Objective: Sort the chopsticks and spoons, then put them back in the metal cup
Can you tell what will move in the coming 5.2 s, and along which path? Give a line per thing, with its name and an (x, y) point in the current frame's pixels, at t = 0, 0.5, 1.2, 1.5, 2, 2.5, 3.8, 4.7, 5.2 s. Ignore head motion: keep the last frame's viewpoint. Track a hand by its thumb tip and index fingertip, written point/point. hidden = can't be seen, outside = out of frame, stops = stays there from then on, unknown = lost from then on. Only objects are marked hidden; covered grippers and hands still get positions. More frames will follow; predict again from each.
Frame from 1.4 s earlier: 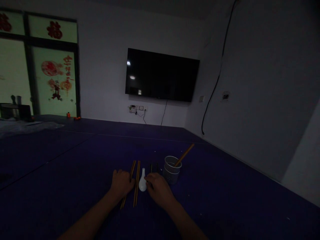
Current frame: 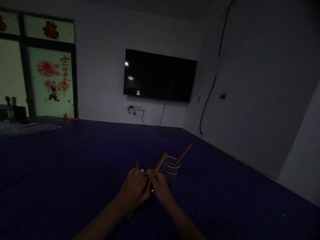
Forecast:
wooden chopsticks: (151, 180) (189, 165) (186, 156) (184, 157) (181, 156) stops
left hand: (147, 184)/(148, 185) (141, 174)/(139, 179) (136, 174)/(136, 178) (137, 174)/(136, 179) (137, 175)/(136, 179) stops
right hand: (148, 170)/(144, 179) (187, 159)/(180, 165) (184, 153)/(180, 159) (179, 155)/(178, 159) (183, 155)/(181, 160) (180, 155)/(180, 159) (180, 156)/(177, 165) (176, 156)/(177, 168) (176, 156)/(175, 165)

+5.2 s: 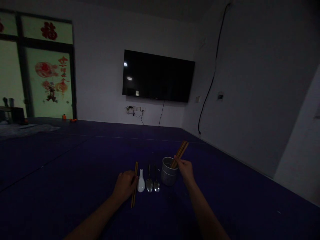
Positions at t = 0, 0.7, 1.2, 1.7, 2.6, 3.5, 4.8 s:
right hand: (174, 156)/(173, 165) (174, 160)/(173, 160) (177, 162)/(175, 158) (168, 166)/(164, 157) (143, 187)/(138, 190) unknown

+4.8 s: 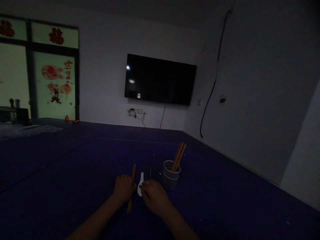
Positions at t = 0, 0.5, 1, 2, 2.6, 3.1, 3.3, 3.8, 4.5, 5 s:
wooden chopsticks: (132, 187) (132, 188) (132, 187) (129, 188) (130, 182) (147, 178) (148, 177) stops
left hand: (134, 183)/(131, 186) (134, 183)/(131, 186) (134, 183)/(131, 186) (133, 184)/(129, 185) (132, 178)/(131, 182) (144, 185)/(146, 186) (146, 186)/(147, 187) (147, 188)/(148, 188) (148, 189)/(148, 189) (148, 190)/(149, 189)
right hand: (143, 191)/(138, 193) (143, 192)/(137, 191) (142, 195)/(136, 185) (142, 195)/(136, 186) (142, 191)/(136, 182) (145, 180)/(142, 181) (146, 177)/(146, 185) (146, 178)/(146, 186) (146, 177)/(149, 189) (146, 177)/(149, 188)

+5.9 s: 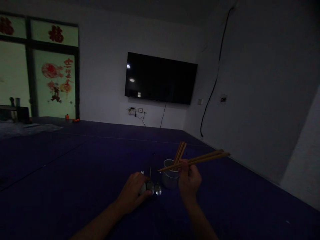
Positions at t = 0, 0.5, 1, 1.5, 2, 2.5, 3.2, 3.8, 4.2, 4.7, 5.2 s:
wooden chopsticks: (193, 161) (191, 156) (184, 157) stops
white soup spoon: (143, 185) (143, 185) (143, 185) (143, 185) (143, 185) (143, 185) (143, 184) (142, 184) (142, 183) (143, 180) (151, 174)
left hand: (152, 194)/(151, 184) (151, 192)/(150, 184) (152, 194)/(150, 187) (151, 192)/(150, 187) (149, 189)/(147, 186) (146, 186)/(143, 183) (144, 195)/(147, 177) (143, 193)/(147, 179) (143, 193)/(148, 180) (142, 193)/(148, 177) (139, 182)/(149, 173)
right hand: (183, 163)/(178, 164) (186, 156)/(184, 164) (179, 159)/(178, 166) (178, 164)/(177, 167) (176, 162)/(174, 167) (173, 165)/(170, 164) (149, 187)/(145, 187) (150, 189)/(145, 191) (150, 190)/(146, 192) (150, 188)/(146, 191) (149, 179)/(147, 185)

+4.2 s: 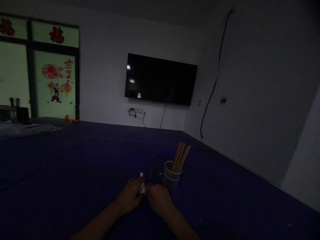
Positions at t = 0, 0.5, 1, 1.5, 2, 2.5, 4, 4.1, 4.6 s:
white soup spoon: (142, 185) (142, 182) (151, 175) (156, 175) (175, 165) (184, 168) (181, 170) stops
left hand: (143, 195)/(147, 181) (142, 195)/(148, 179) (139, 184)/(149, 175) (143, 188)/(151, 180) (144, 190)/(152, 184) (144, 189)/(150, 187) (145, 191)/(148, 192) stops
right hand: (150, 192)/(145, 194) (149, 190)/(145, 193) (148, 180)/(147, 187) (156, 172)/(151, 175) (179, 167)/(174, 164) (192, 164)/(184, 167) (180, 166)/(179, 168) (179, 166)/(178, 168) (180, 165)/(183, 162)

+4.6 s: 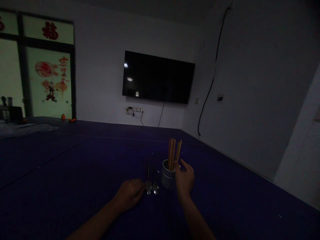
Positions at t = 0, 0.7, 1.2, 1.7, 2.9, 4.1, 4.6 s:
metal spoon: (149, 183) (148, 180) (148, 179) (147, 174) (152, 171) (180, 164) (180, 165)
left hand: (143, 189)/(146, 190) (141, 184)/(139, 190) (140, 182)/(141, 187) (143, 181)/(141, 188) (142, 183)/(143, 187) (142, 183)/(141, 189) (143, 185)/(141, 191)
right hand: (177, 162)/(180, 159) (147, 189)/(149, 186) (148, 189)/(151, 189) (148, 182)/(148, 181) (150, 170)/(149, 170) (181, 159)/(180, 165) (180, 162)/(179, 167)

